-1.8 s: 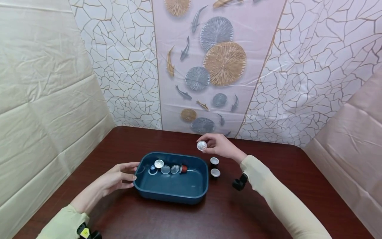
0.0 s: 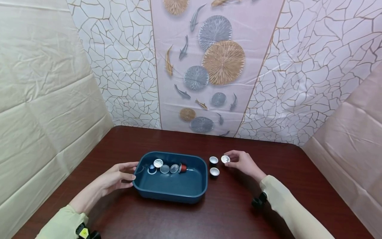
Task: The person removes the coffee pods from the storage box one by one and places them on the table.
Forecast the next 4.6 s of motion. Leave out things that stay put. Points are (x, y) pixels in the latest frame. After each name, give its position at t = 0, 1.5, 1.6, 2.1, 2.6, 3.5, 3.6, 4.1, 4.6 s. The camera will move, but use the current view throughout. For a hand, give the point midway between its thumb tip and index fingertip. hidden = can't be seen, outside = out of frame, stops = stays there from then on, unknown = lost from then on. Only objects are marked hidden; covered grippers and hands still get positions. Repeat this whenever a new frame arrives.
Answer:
right hand: (227, 159) (230, 162) (231, 162) (232, 159) (232, 154) (213, 147) (210, 146) (198, 146) (188, 153)

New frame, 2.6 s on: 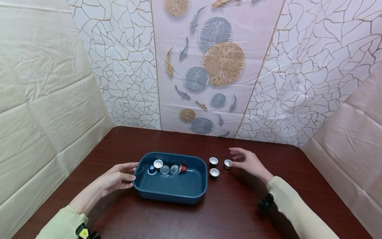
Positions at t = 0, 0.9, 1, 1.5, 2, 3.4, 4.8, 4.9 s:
right hand: (232, 155) (212, 148) (210, 147) (198, 147) (188, 153) (181, 168) stops

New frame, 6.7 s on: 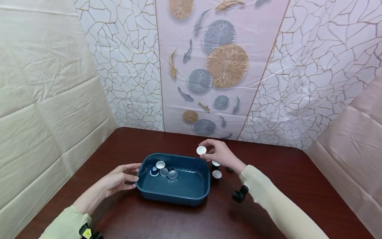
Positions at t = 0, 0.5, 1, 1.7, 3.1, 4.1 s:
red coffee pod with silver lid: (202, 151) (213, 155) (223, 163) (229, 172) (233, 177) (233, 177)
right hand: (203, 151) (216, 155) (225, 162) (233, 171) (236, 176) (236, 175)

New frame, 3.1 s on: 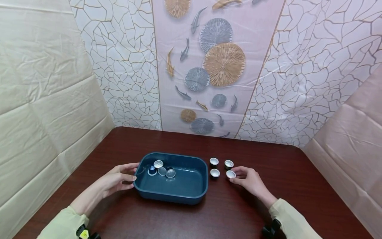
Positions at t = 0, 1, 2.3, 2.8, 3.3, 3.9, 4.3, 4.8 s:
right hand: (234, 174) (234, 173) (232, 157) (219, 147) (201, 145) (179, 152) (171, 156) (165, 164)

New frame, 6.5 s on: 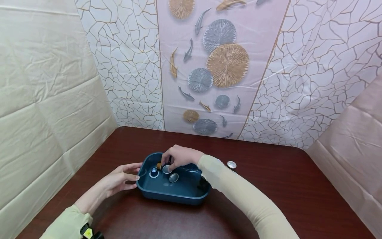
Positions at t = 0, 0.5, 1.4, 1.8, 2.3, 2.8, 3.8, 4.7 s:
dark coffee pod with silver lid: (167, 169) (170, 160) (182, 153) (192, 154) (207, 160) (217, 170) (218, 186) (218, 187)
right hand: (169, 167) (173, 159) (186, 152) (195, 154) (210, 160) (220, 170) (222, 185) (222, 186)

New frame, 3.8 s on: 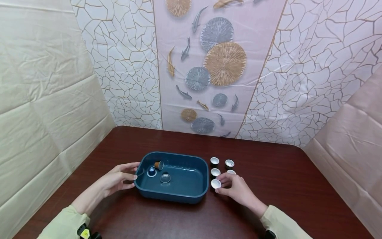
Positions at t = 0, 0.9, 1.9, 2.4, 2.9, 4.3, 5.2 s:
right hand: (220, 184) (220, 184) (221, 184) (223, 180) (221, 173) (190, 155) (171, 160)

